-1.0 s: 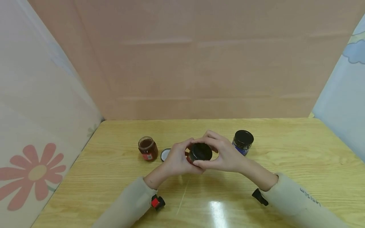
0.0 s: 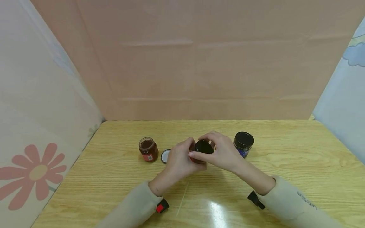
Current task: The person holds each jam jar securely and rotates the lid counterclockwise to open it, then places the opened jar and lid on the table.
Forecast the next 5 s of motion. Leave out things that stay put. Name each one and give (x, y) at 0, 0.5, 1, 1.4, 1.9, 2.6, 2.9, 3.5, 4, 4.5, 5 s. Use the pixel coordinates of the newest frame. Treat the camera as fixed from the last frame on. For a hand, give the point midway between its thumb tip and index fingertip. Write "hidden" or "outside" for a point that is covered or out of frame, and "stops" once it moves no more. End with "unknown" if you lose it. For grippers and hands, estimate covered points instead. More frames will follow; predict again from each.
black jar lid with white inside: (204, 148) (203, 149) (202, 148) (202, 148) (202, 148) (200, 148) (201, 148) (202, 145) (205, 138) (210, 139) (212, 141)
right hand: (197, 149) (199, 150) (198, 150) (197, 151) (198, 150) (199, 151) (199, 150) (201, 147) (205, 138) (212, 136) (213, 137)

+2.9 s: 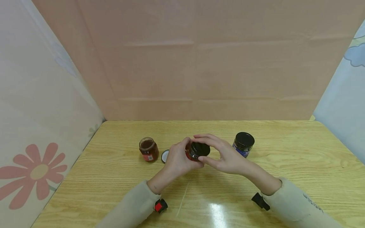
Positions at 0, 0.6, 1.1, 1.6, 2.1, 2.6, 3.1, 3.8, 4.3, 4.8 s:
black jar lid with white inside: (201, 148) (202, 145) (206, 139) (210, 139) (212, 141) (213, 142) (212, 147) (211, 150) (211, 154) (212, 155)
left hand: (202, 157) (202, 157) (202, 157) (201, 157) (200, 155) (200, 154) stops
right hand: (199, 151) (201, 147) (206, 139) (212, 136) (213, 137) (215, 138) (215, 141) (215, 143) (215, 148) (216, 151)

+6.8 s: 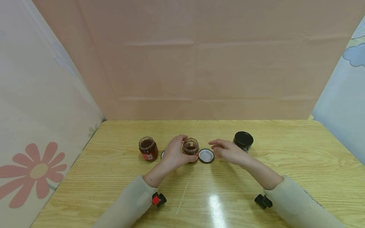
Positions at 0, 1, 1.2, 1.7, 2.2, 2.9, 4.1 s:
left hand: (196, 147) (204, 144) (206, 143) (214, 145) (225, 146) (230, 147) (241, 146)
right hand: (215, 147) (216, 143) (217, 142) (224, 141) (233, 139) (242, 138) (253, 136)

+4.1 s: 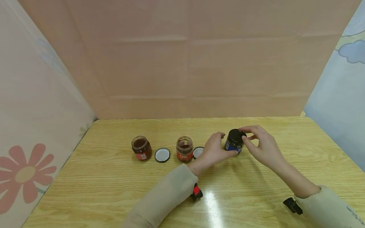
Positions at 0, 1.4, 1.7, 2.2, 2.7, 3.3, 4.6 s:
glass jam jar with blue label: (233, 145) (234, 145) (234, 148) (232, 147) (231, 150) (232, 153) (232, 160)
black jar lid with white inside: (237, 136) (237, 138) (235, 141) (236, 139) (236, 141) (237, 144) (238, 148)
left hand: (235, 144) (242, 146) (241, 148) (241, 148) (239, 152) (237, 154) (239, 161)
right hand: (247, 134) (249, 134) (248, 135) (243, 136) (239, 139) (236, 144) (235, 148)

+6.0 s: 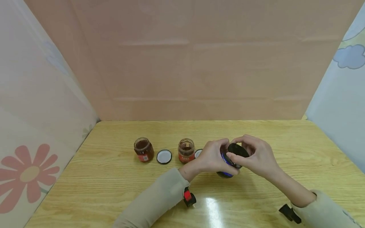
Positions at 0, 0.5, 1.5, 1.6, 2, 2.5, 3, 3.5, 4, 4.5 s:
glass jam jar with blue label: (230, 162) (229, 162) (226, 160) (226, 159) (225, 152) stops
left hand: (238, 164) (238, 165) (239, 161) (238, 161) (234, 158) (234, 159) stops
right hand: (235, 152) (236, 154) (234, 154) (234, 152) (236, 145) (234, 143) (234, 144) (234, 147) (235, 149) (236, 150)

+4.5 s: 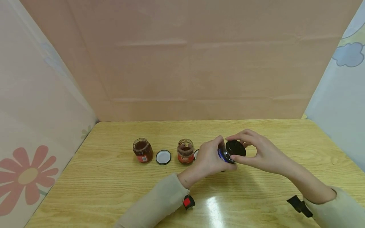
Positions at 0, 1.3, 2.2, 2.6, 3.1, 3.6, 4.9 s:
black jar lid with white inside: (236, 148) (237, 142) (242, 137) (244, 139) (246, 141) (247, 146) (244, 155)
left hand: (235, 161) (233, 158) (232, 158) (231, 158) (231, 156) (232, 156) (231, 152)
right hand: (235, 151) (238, 144) (247, 136) (247, 137) (250, 137) (251, 141) (248, 149)

